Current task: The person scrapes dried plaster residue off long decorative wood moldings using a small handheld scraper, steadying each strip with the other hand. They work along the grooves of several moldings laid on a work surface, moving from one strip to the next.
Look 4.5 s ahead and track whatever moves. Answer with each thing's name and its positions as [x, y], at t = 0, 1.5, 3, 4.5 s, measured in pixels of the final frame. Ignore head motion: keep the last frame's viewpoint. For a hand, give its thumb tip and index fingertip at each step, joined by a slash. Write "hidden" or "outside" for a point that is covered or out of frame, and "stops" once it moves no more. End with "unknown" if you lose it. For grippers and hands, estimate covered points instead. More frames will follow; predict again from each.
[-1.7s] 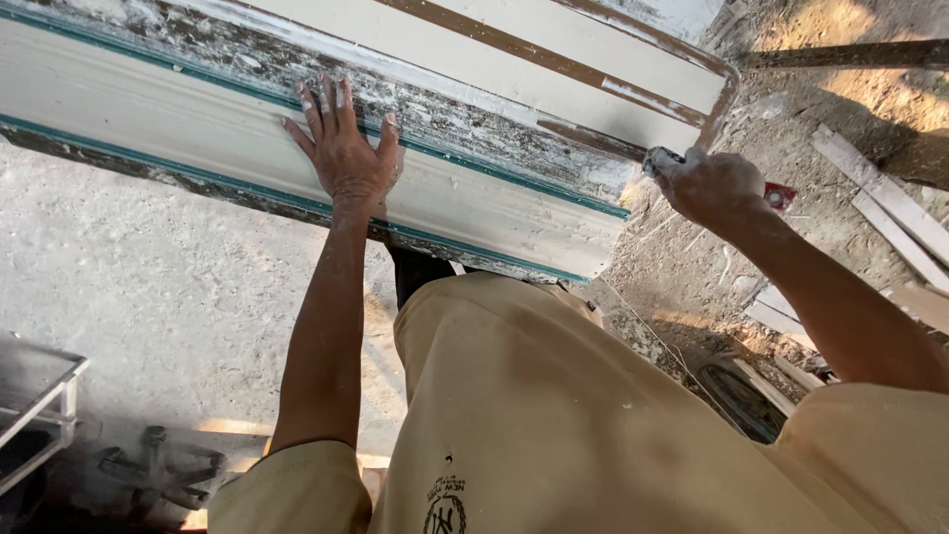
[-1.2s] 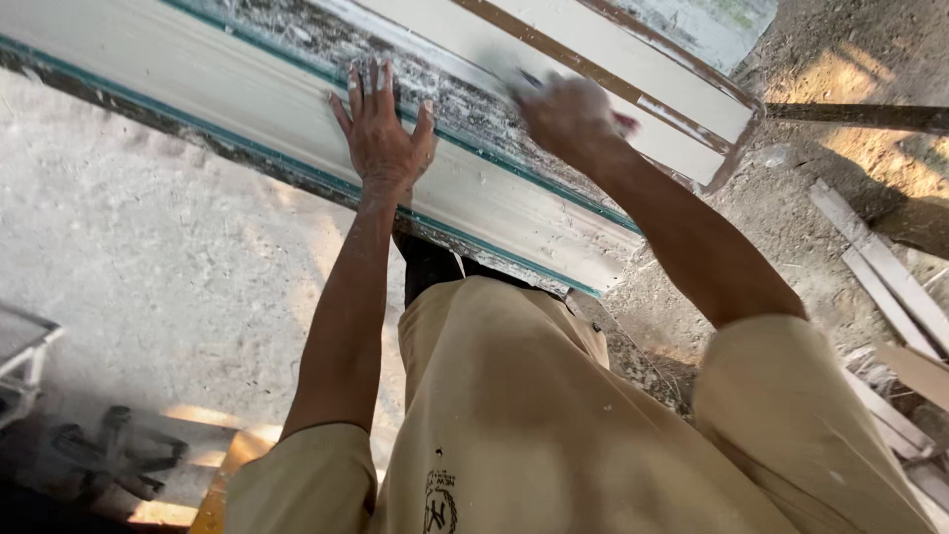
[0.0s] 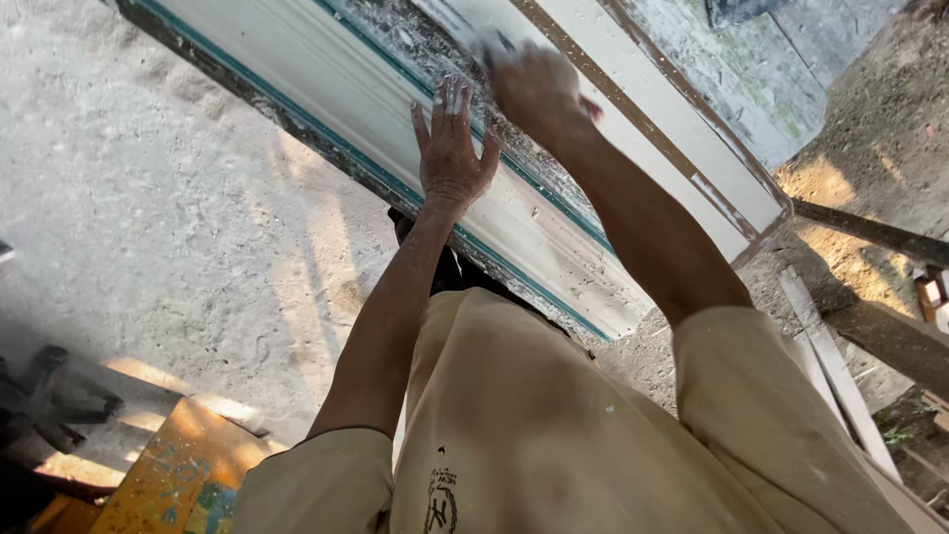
small red-handled scraper: [531, 74] [504, 25] [669, 240] [796, 249]
left hand: [486, 134]/[460, 85] [396, 64]/[340, 25] [390, 60]/[331, 19] [474, 156]/[432, 120]
right hand: [505, 76]/[507, 58] [442, 7]/outside [628, 215]/[638, 197] [762, 226]/[764, 203]

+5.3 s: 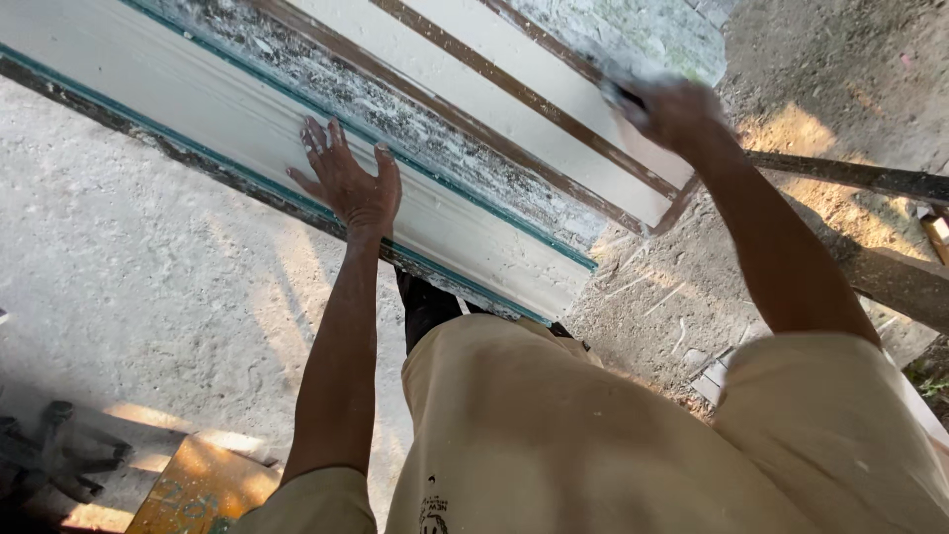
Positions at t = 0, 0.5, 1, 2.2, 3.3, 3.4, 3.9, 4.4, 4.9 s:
small red-handled scraper: [655, 113] [605, 56] [730, 261] [446, 83] [545, 42] outside [546, 36] outside outside
left hand: [378, 143]/[330, 117] [377, 144]/[329, 118] [380, 147]/[334, 122] [415, 152]/[362, 119] [190, 25]/[102, 3] [183, 22]/[98, 0] [202, 32]/[124, 9] [186, 32]/outside outside
right hand: [616, 105]/[618, 84] [563, 63]/[558, 39] [713, 248]/[720, 226] [419, 79]/[412, 63] [495, 39]/[505, 24] outside [504, 31]/[516, 16] outside outside

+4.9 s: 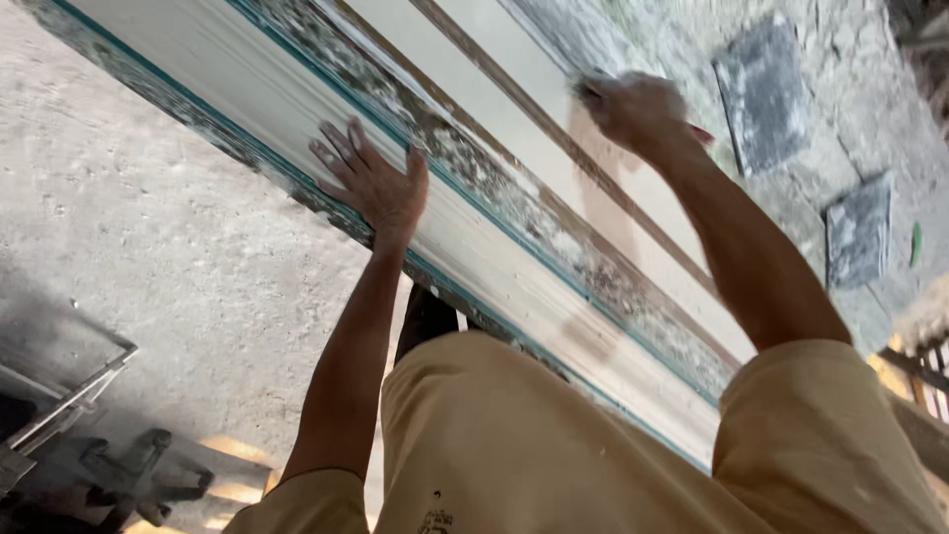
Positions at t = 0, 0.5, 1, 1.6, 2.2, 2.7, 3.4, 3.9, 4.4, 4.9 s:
small red-handled scraper: [632, 108] [673, 156] [653, 110] [629, 56] [689, 130] [571, 16] [474, 84] [556, 178] [507, 150] outside
left hand: [415, 144]/[349, 119] [415, 143]/[352, 117] [408, 141]/[349, 117] [395, 132]/[338, 109] [401, 134]/[342, 112] [408, 137]/[348, 114] [414, 133]/[361, 110] [448, 156]/[395, 127] outside outside
right hand: [581, 94]/[588, 89] [621, 129]/[621, 109] unknown

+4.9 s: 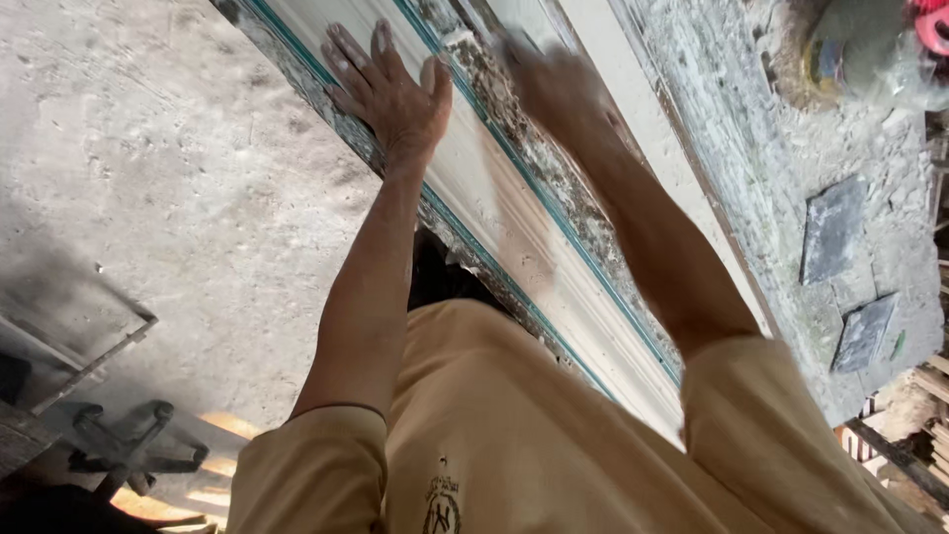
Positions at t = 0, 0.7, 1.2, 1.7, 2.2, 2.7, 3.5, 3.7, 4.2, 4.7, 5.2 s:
small red-handled scraper: [549, 80] outside [515, 47] [509, 46] [492, 11] [625, 164] [588, 124] outside [710, 228] outside [686, 205]
left hand: [442, 55]/[377, 13] [459, 78]/[395, 27] outside outside outside outside outside outside outside outside [474, 3]/outside
right hand: [513, 65]/[514, 45] outside [466, 21]/[473, 9] [460, 11]/outside outside [593, 147]/[603, 128] [548, 98]/[554, 71] outside [679, 209]/[679, 201] outside [650, 191]/[652, 177]

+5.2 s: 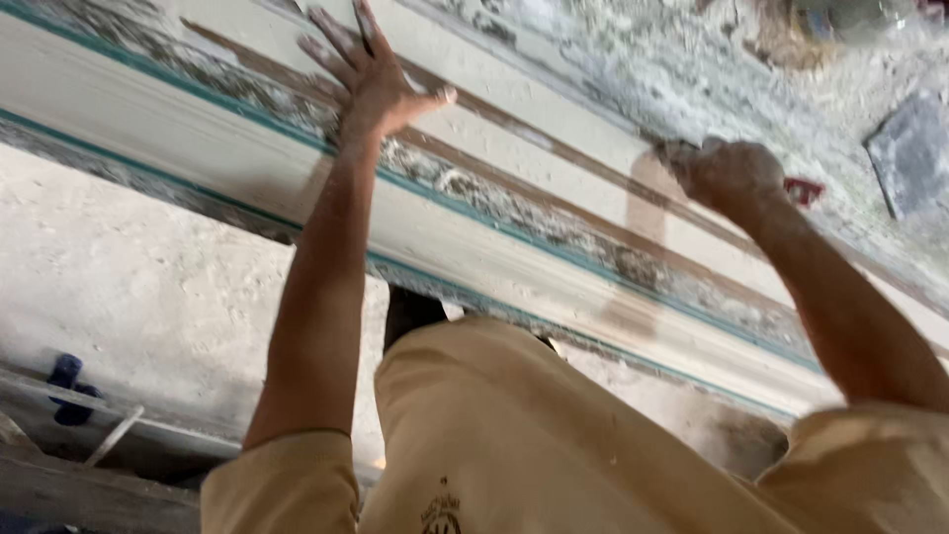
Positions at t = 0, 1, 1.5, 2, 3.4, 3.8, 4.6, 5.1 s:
small red-handled scraper: [727, 172] [719, 172] [528, 35] [608, 84] outside outside outside outside
left hand: [446, 94]/[355, 3] [448, 95]/[355, 0] [449, 84]/outside [417, 61]/outside outside outside outside outside
right hand: [680, 173]/[680, 154] [674, 178]/[679, 153] [486, 43]/[504, 35] [547, 77]/[553, 63] outside outside outside outside

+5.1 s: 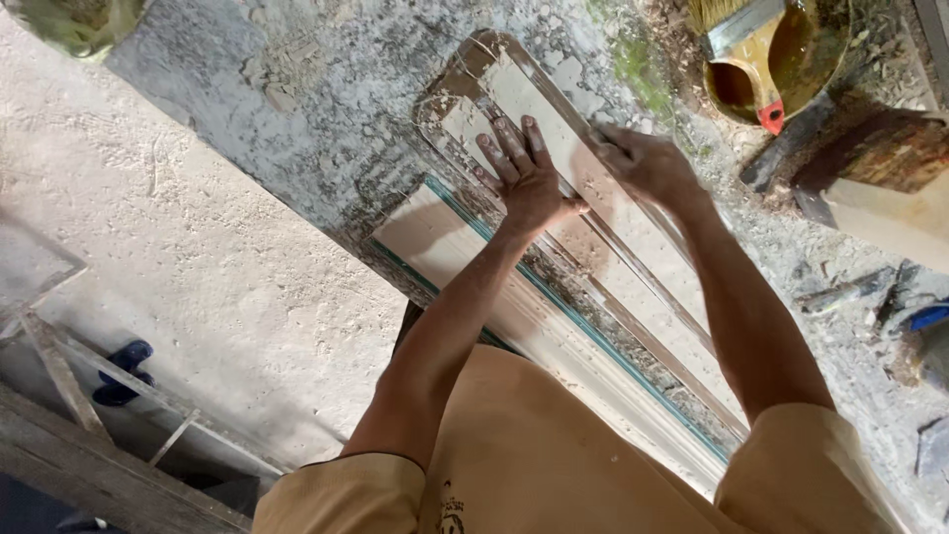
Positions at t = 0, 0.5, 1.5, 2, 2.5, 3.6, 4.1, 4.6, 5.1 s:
small red-handled scraper: [635, 159] [603, 152] [823, 438] [809, 399] [806, 400] [699, 256] [620, 141] [631, 96] [633, 138]
left hand: [594, 209]/[517, 124] [578, 216]/[514, 129] [625, 295]/[632, 225] [618, 299]/[631, 227] [627, 301]/[635, 225] [608, 232]/[604, 179] [531, 125]/[507, 76] [536, 128]/[515, 79] [539, 129]/[520, 84]
right hand: [583, 137]/[576, 111] [588, 134]/[591, 122] [811, 429]/[801, 410] [806, 399]/[767, 377] [784, 380]/[759, 353] [696, 263]/[672, 226] [619, 149]/[596, 119] [628, 100]/[604, 74] [621, 137]/[595, 100]

